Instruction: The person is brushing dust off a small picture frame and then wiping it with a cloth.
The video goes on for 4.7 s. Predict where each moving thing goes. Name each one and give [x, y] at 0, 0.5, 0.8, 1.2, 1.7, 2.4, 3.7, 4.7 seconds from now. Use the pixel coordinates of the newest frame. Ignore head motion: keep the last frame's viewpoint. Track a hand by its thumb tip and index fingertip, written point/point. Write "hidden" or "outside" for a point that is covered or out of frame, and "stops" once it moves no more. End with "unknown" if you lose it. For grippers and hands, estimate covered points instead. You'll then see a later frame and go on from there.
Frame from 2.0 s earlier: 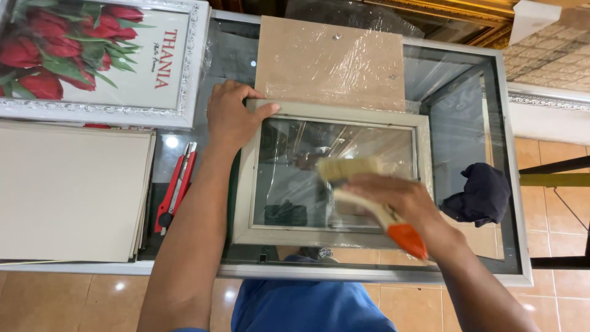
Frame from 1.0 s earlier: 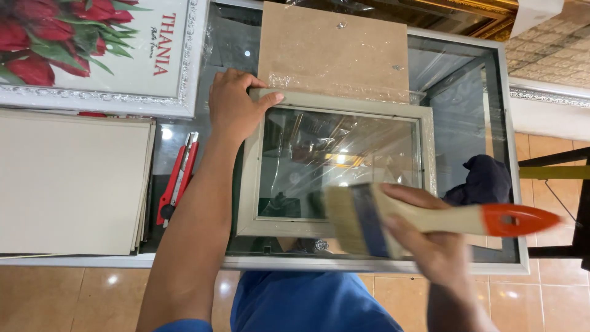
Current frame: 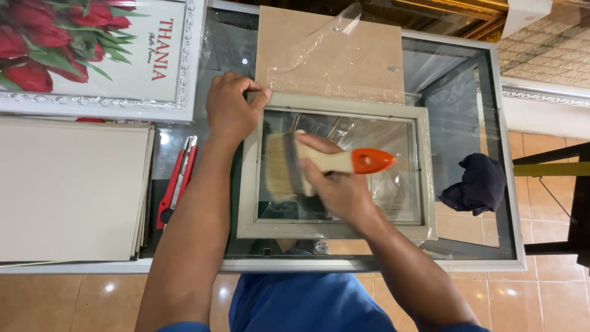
wide paintbrush with orange-tipped handle: [318, 163] [379, 120] [381, 99] [494, 104] [421, 201] [332, 168] [340, 114] [477, 164]
left hand: [266, 96]/[260, 96] [247, 82]/[253, 86] [248, 83]/[247, 77] [275, 102]/[263, 90] [264, 100]/[263, 93] [261, 96]/[262, 92] stops
right hand: [306, 165]/[304, 140] [353, 118]/[358, 88] [367, 99]/[368, 76] [476, 106]/[487, 74] [416, 209]/[395, 189] [321, 180]/[303, 166] [330, 118]/[332, 89] [455, 165]/[454, 145]

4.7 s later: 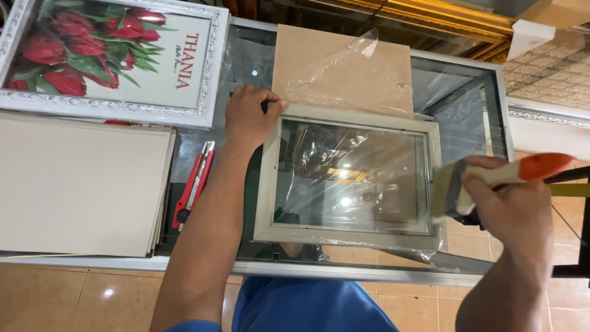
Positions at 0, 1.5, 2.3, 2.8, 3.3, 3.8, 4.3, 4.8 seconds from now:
wide paintbrush with orange-tipped handle: [487, 179] [482, 166] [324, 137] [358, 152] [387, 159] [408, 143] [436, 162] [437, 155]
left hand: [283, 105]/[275, 105] [301, 109]/[290, 82] [339, 148]/[328, 143] [362, 163]/[344, 155] [389, 169]/[373, 163] [409, 157]/[390, 148] [436, 174]/[420, 165] [438, 167]/[427, 155]
right hand: [465, 179]/[464, 159] [456, 170]/[461, 140] [424, 130]/[427, 116] [425, 125]/[417, 119] [430, 124]/[418, 118] [446, 123]/[426, 113] [464, 121]/[436, 111] [486, 119]/[444, 108]

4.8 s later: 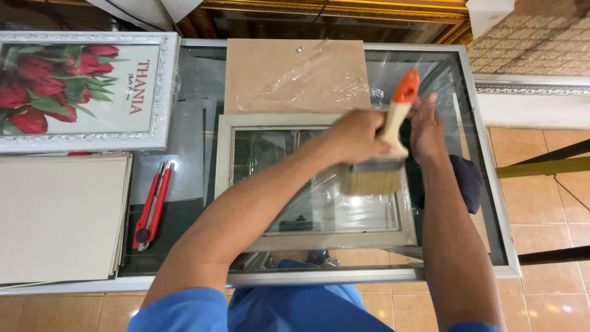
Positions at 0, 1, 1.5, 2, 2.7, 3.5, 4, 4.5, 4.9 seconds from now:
wide paintbrush with orange-tipped handle: [387, 140] [340, 113] [259, 126] [239, 143] [195, 130] [282, 143] [318, 187] [195, 194] [244, 179]
left hand: [388, 152]/[380, 142] [344, 111]/[339, 95] [264, 129]/[264, 113] [250, 143]/[245, 128] [202, 135]/[201, 118] [289, 147]/[292, 132] [326, 192]/[323, 177] [207, 200]/[211, 181] [252, 182]/[247, 172]
right hand: [437, 96]/[402, 91] [430, 100]/[400, 93] [407, 101]/[392, 97] [406, 103]/[390, 100] [411, 102]/[390, 100] [415, 100]/[392, 98] [413, 100]/[391, 99] stops

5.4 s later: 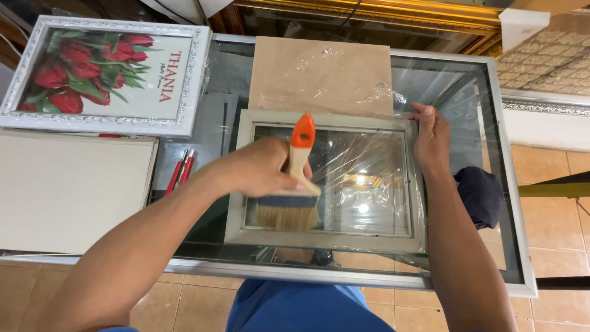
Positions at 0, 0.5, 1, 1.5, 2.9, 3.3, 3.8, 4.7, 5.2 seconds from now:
wide paintbrush with orange-tipped handle: [294, 180] [321, 181] [347, 193] [371, 190] [421, 143] [424, 180] [397, 199] [302, 134] [448, 134]
left hand: [297, 182]/[300, 170] [329, 188]/[321, 172] [353, 192]/[349, 183] [378, 191]/[371, 178] [402, 129]/[413, 124] [407, 167]/[426, 168] [410, 213]/[391, 195] [261, 111]/[258, 111] [256, 112]/[253, 109]
right hand: [430, 108]/[410, 105] [431, 109]/[410, 106] [430, 111]/[412, 107] [430, 109]/[410, 107] [427, 112]/[408, 111] [441, 109]/[413, 105] [489, 115]/[427, 92] [284, 131]/[286, 114] [426, 139]/[430, 119]

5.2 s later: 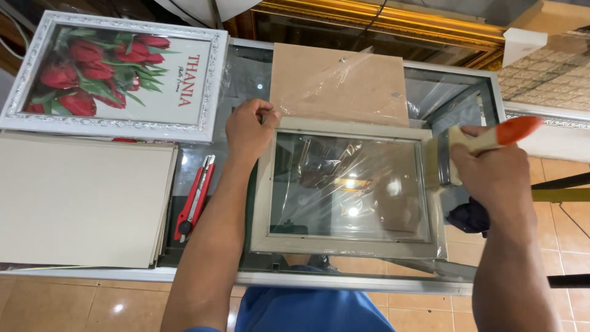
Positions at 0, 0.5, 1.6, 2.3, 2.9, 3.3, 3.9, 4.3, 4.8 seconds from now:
wide paintbrush with orange-tipped handle: [472, 148] [300, 227] [337, 245] [427, 183] [476, 212] [328, 128] [322, 163] [479, 177] [420, 215]
left hand: [274, 116]/[270, 113] [269, 111]/[270, 110] [290, 126]/[275, 119] [288, 124]/[275, 118] [282, 119]/[275, 116] [275, 116]/[274, 109] stops
right hand: [452, 152]/[453, 133] [296, 234]/[280, 220] [341, 254]/[324, 234] [422, 196]/[402, 177] [464, 210]/[444, 189] [319, 129]/[322, 108] [315, 159]/[314, 140] [460, 171]/[454, 161] [413, 217]/[411, 201]

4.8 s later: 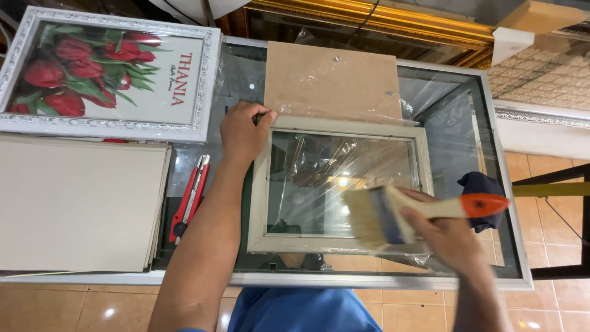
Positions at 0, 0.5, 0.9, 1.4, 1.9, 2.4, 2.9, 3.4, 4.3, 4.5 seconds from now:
wide paintbrush with orange-tipped handle: [415, 212] [407, 164] [405, 166] [357, 193] [322, 219] [302, 263] [320, 179] [388, 184] [395, 146] [382, 154]
left hand: [271, 116]/[268, 115] [276, 119]/[268, 116] [278, 120]/[270, 117] [275, 115]/[270, 113] [260, 111]/[261, 102] [256, 97]/[257, 94] [320, 160]/[320, 143] [390, 176]/[389, 162] [397, 142]/[385, 133] [381, 149]/[377, 141]
right hand: [408, 214]/[405, 199] [400, 172]/[393, 155] [392, 177]/[381, 159] [350, 202]/[331, 187] [319, 232]/[302, 216] [308, 275]/[297, 259] [383, 145]/[393, 111] [435, 126]/[411, 122] [452, 128]/[417, 122] [447, 127]/[417, 122]

